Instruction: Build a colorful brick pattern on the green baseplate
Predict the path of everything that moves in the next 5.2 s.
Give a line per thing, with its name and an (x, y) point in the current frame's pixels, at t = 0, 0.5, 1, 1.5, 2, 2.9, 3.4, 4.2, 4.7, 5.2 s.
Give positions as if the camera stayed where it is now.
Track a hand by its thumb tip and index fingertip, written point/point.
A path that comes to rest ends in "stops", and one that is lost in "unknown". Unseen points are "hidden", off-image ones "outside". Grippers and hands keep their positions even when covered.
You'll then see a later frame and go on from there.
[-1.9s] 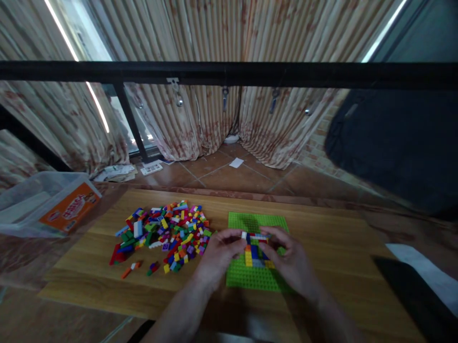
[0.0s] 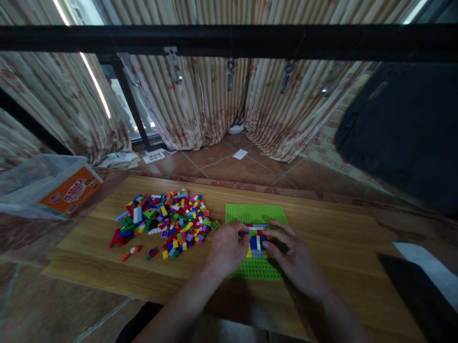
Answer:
left hand: (247, 235)/(250, 235) (247, 237)/(250, 236) (247, 239)/(252, 237) (247, 239)/(252, 238) (247, 240)/(252, 240) (252, 247)/(255, 247) (256, 250)/(256, 249) (184, 209)/(189, 200) (160, 219)/(168, 205) (210, 223)/(212, 212)
right hand: (265, 242)/(261, 234) (257, 239)/(258, 246) (259, 238)/(261, 248) (258, 238)/(261, 249) (262, 239)/(259, 245) (262, 242)/(260, 242) (263, 243)/(260, 242) (266, 238)/(266, 238) (268, 237)/(267, 238) (268, 227)/(265, 227)

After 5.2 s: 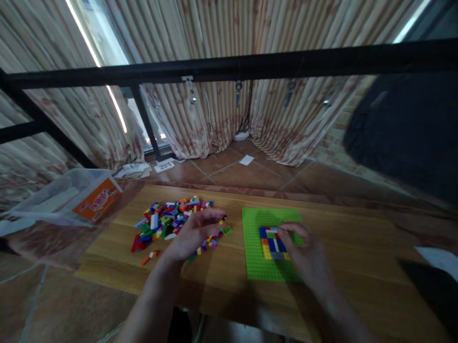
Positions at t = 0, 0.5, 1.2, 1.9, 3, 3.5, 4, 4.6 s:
small yellow brick: (221, 222) (261, 233) (227, 213) (238, 216) (276, 226) (281, 243) (279, 244) hidden
small black brick: (225, 217) (267, 229) (237, 244) (219, 254) stops
left hand: (224, 227)/(225, 217) (269, 240)/(269, 235) (228, 209)/(223, 208) (238, 216)/(236, 217) (269, 226)/(271, 233) (266, 237)/(270, 238) (265, 240)/(268, 239) (268, 245)/(273, 243)
right hand: (280, 231)/(277, 231) (268, 239)/(261, 235) (236, 246)/(232, 243) (238, 234)/(236, 222) (279, 233)/(275, 222) (287, 248)/(275, 238) (283, 248)/(273, 239) (286, 237)/(280, 236)

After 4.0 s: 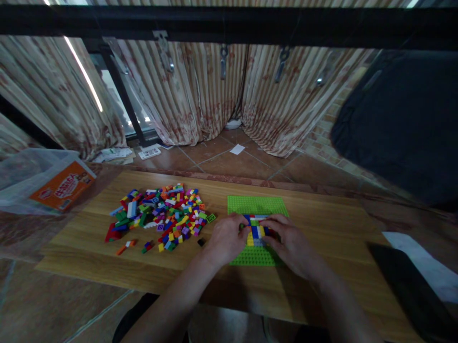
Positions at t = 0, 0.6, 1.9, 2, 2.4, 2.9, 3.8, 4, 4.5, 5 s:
left hand: (247, 228)/(251, 227) (251, 233)/(255, 231) (268, 257)/(260, 237) (269, 258)/(261, 238) (270, 257)/(262, 237) (241, 231)/(246, 219) (243, 234)/(248, 221) stops
right hand: (265, 235)/(256, 227) (269, 225)/(263, 224) (264, 225)/(260, 222) (264, 225)/(260, 222) (264, 225)/(260, 222) (275, 216)/(272, 212) (255, 221)/(260, 218) (255, 222)/(259, 218) (254, 223)/(258, 218) (267, 215)/(265, 214)

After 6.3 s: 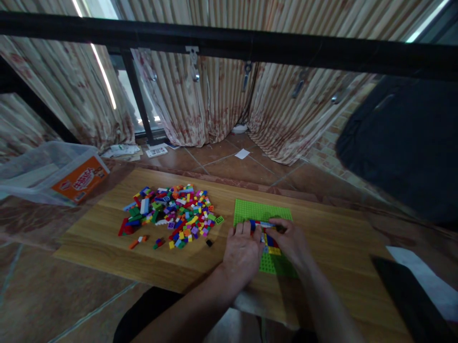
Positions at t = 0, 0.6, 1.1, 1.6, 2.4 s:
left hand: (262, 244)/(258, 228) (261, 244)/(259, 227) (235, 214)/(241, 203) (216, 205)/(221, 196) (212, 216)/(221, 205)
right hand: (267, 228)/(267, 223) (267, 228)/(267, 220) (284, 217)/(280, 215) (252, 229)/(255, 214) (245, 233)/(249, 218)

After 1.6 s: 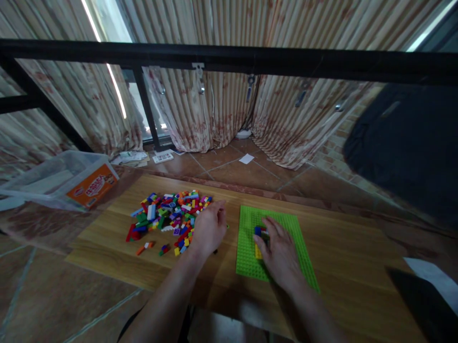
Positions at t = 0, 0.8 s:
left hand: (222, 211)/(226, 202) (218, 222)/(227, 211)

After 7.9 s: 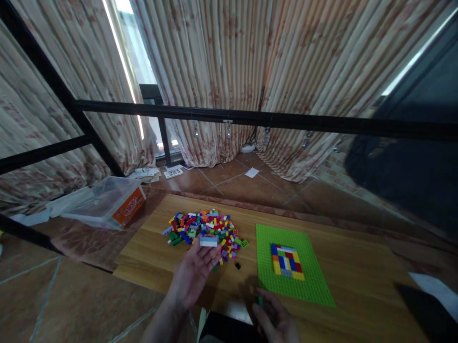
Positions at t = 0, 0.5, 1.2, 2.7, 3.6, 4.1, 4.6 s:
dark green brick: (260, 301) (262, 295) (260, 315) (258, 281) (266, 277) (269, 269) (250, 256)
long light blue brick: (208, 244) (246, 282) (248, 306) (237, 257) stops
long white brick: (208, 239) (240, 281) (237, 303) (212, 235) stops
green and blue brick cluster: (175, 238) (175, 238) (175, 238) (177, 241) (244, 258) stops
left hand: (198, 238)/(210, 239) (245, 282)/(244, 282) (240, 302)/(237, 309) (178, 244)/(181, 234) (242, 264)/(248, 250) (245, 267)/(252, 251) (189, 248)/(188, 238)
right hand: (254, 303)/(253, 293) (260, 296)/(252, 289) (246, 310)/(243, 320) (245, 277)/(243, 276) (258, 272)/(254, 270) (262, 266)/(259, 262) (247, 257)/(243, 250)

